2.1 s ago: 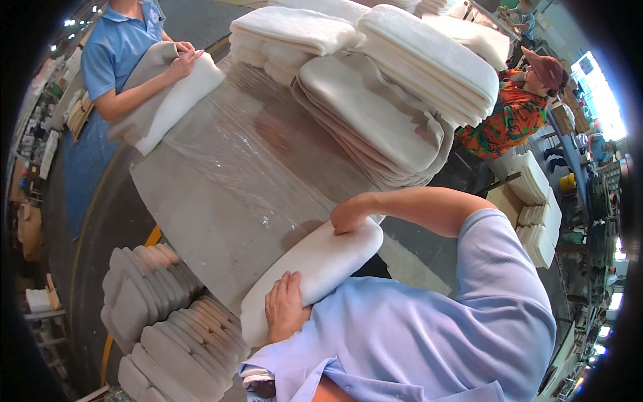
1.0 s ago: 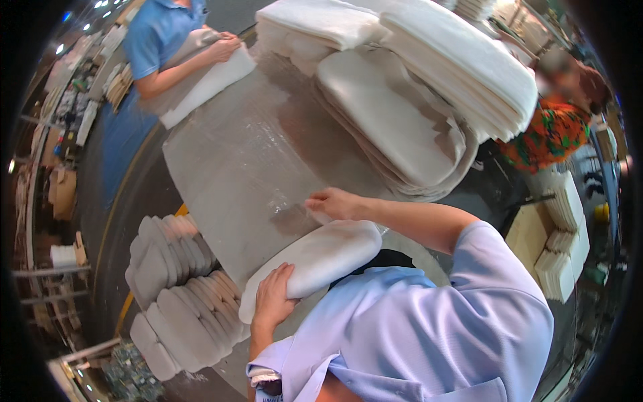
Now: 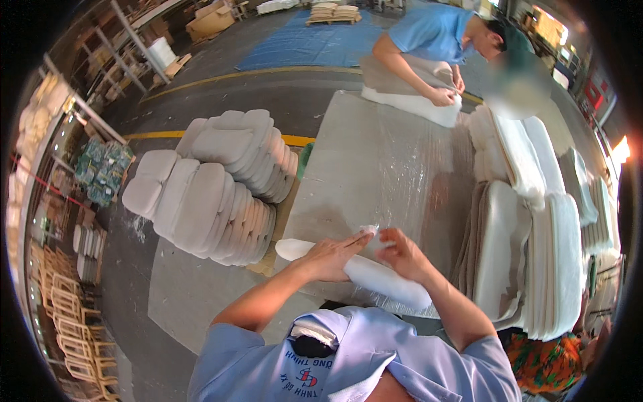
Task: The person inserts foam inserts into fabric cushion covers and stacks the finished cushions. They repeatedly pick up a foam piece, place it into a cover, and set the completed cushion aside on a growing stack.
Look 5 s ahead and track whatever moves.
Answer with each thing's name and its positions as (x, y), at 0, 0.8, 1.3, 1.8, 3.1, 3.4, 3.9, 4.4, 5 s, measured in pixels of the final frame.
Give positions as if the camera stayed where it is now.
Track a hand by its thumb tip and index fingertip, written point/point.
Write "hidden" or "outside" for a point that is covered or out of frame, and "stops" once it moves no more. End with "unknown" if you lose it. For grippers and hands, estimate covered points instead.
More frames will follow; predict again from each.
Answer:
white foam insert: (360, 271) (354, 263) (380, 244) (372, 246) (385, 237) (391, 252) (364, 262) (361, 269) (355, 271)
clear plastic scrap: (370, 231) (283, 201) (308, 162) hidden hidden hidden hidden hidden hidden
grey fabric cushion cover: (501, 251) (501, 251) (501, 251) (501, 251) (501, 251) (501, 251) (507, 243) (496, 246) (462, 207)
left hand: (349, 275)/(370, 234) (282, 199)/(286, 197) (305, 158)/(306, 159) (312, 177)/(318, 167) (368, 234)/(372, 223) (366, 246)/(371, 235) (341, 256)/(345, 247) (338, 263)/(346, 254) (341, 260)/(354, 240)
right hand: (374, 254)/(381, 234) (383, 278)/(387, 265) (395, 274)/(407, 258) (393, 275)/(400, 260) (411, 244)/(433, 213) (474, 230)/(500, 223) (491, 239)/(504, 230) (463, 253)/(484, 237) (462, 219)/(457, 210)

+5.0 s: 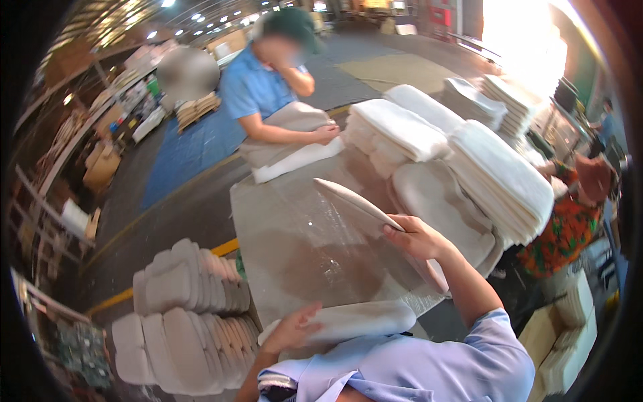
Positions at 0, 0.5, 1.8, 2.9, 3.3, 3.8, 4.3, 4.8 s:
grey fabric cushion cover: (377, 221) (331, 252) (351, 270) (355, 283) (357, 287) (381, 311) (350, 300) (358, 299)
left hand: (319, 327)/(318, 305) (293, 277)/(290, 263) (318, 285)/(343, 275) (330, 293)/(345, 280) (336, 313)/(357, 292) (317, 317)/(331, 312) (293, 313)/(302, 313) (305, 316)/(316, 309)
right hand: (382, 231)/(376, 226) (374, 243)/(364, 231) (384, 240)/(378, 233) (381, 238)/(377, 233) (382, 245)/(378, 239) (432, 283)/(423, 270) (308, 297)/(314, 303) (297, 305)/(306, 308)

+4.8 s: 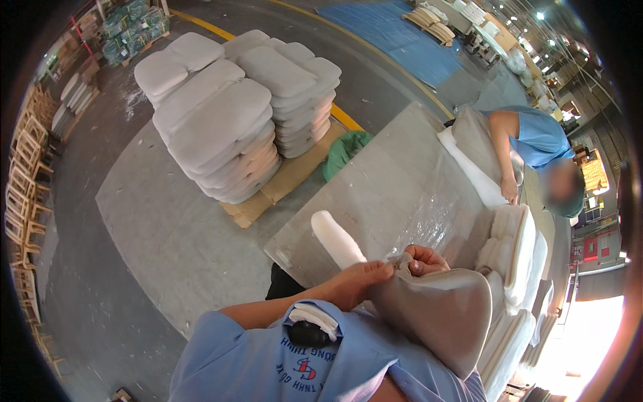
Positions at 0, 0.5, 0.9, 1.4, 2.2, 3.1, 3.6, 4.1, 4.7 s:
white foam insert: (340, 243) (340, 243) hidden hidden (362, 300) (360, 307) (358, 311) (352, 313) (350, 315)
grey fabric cushion cover: (437, 314) (399, 282) (365, 254) (361, 257) (376, 267) (330, 239) (328, 260) (319, 266) (316, 271)
left hand: (388, 265)/(397, 272) (346, 237)/(354, 240) (312, 215)/(314, 219) (318, 216)/(313, 207) (320, 232)/(326, 222) (301, 211)/(303, 210) (319, 165)/(326, 165) (322, 300)/(341, 298) (337, 307)/(336, 310)
right hand: (413, 260)/(404, 267) (361, 227)/(364, 232) (336, 217)/(339, 212) (335, 210)/(331, 202) (424, 329)/(427, 317) (372, 326)/(382, 315) (334, 327)/(348, 325) (323, 312)/(318, 290) (317, 298)/(320, 277)

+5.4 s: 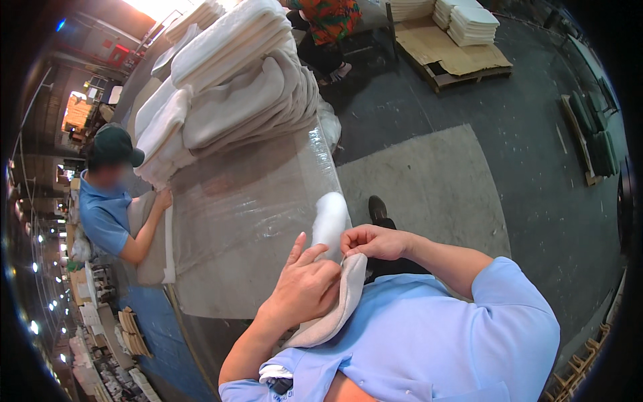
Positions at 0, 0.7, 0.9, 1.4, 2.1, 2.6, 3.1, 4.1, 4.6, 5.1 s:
grey fabric cushion cover: (337, 307) (327, 310) (326, 306) (325, 300) (322, 304) (317, 298) (315, 302) (309, 303) (304, 295) (296, 295)
left hand: (335, 283)/(338, 274) (336, 277)/(336, 280) (335, 280)/(335, 277) (335, 260)/(335, 263) (341, 255)/(334, 258) (345, 263)/(332, 261) (337, 272)/(329, 264) (343, 249)/(328, 263) (339, 248)/(328, 251) (332, 256)/(314, 261)
right hand: (347, 257)/(349, 258) (341, 261)/(327, 251) (348, 271)/(332, 262) (344, 261)/(343, 258) (349, 266)/(336, 267) (360, 252)/(335, 257) (352, 261)/(335, 267) (344, 251)/(341, 251) (340, 257)/(335, 261) (339, 250)/(342, 251)

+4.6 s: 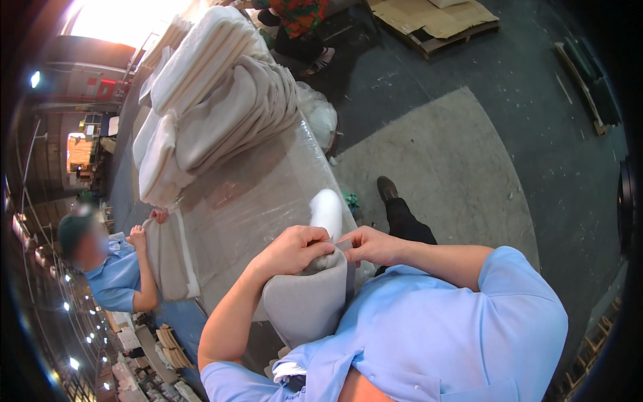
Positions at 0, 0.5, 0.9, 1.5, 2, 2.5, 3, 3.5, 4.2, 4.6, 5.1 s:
white foam insert: (325, 212) (323, 214) (324, 207) (319, 186) hidden hidden hidden hidden hidden hidden hidden
grey fabric cushion cover: (305, 298) (297, 299) (309, 289) (311, 259) (309, 247) (314, 237) (314, 235) (341, 249) (343, 253) (349, 258) (360, 253)
left hand: (332, 248)/(323, 252) (327, 257)/(311, 263) (319, 239)/(318, 232) (320, 212)/(324, 198) (319, 197)/(317, 197) (314, 196)/(312, 199) (318, 195)/(317, 199) (347, 198)/(343, 205) (354, 195)/(349, 200) (336, 225)/(339, 234) (327, 237)/(328, 243)
right hand: (337, 256)/(334, 260) (334, 250)/(338, 249) (335, 235)/(340, 230) (327, 206)/(325, 206) (322, 191)/(319, 196) (318, 193)/(318, 195) (321, 193)/(322, 197) (352, 201)/(356, 203) (358, 199)/(353, 208) (362, 201)/(356, 205) (371, 193)/(364, 196)

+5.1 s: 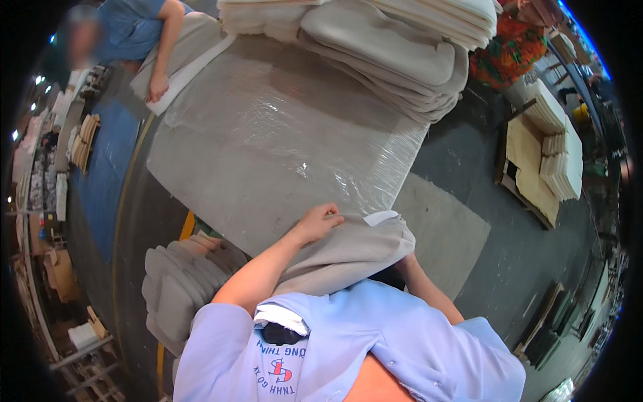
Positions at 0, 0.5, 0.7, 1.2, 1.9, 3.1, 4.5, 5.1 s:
grey fabric cushion cover: (344, 255) (330, 258) (317, 266) (303, 267) (349, 215) (310, 251) (329, 268) (331, 268)
left hand: (341, 221)/(333, 224) (300, 242)/(291, 246) (280, 258)/(273, 261) (247, 273)/(253, 273) (304, 239)/(290, 216) (320, 223)/(317, 223) (341, 234)/(341, 232) (342, 236)/(344, 235)
right hand: (395, 225)/(386, 220) (412, 216)/(415, 200) (381, 254)/(368, 221) (344, 266)/(318, 244) (391, 276)/(401, 232) (304, 300)/(302, 283) (372, 227)/(370, 226) (363, 227)/(368, 229)

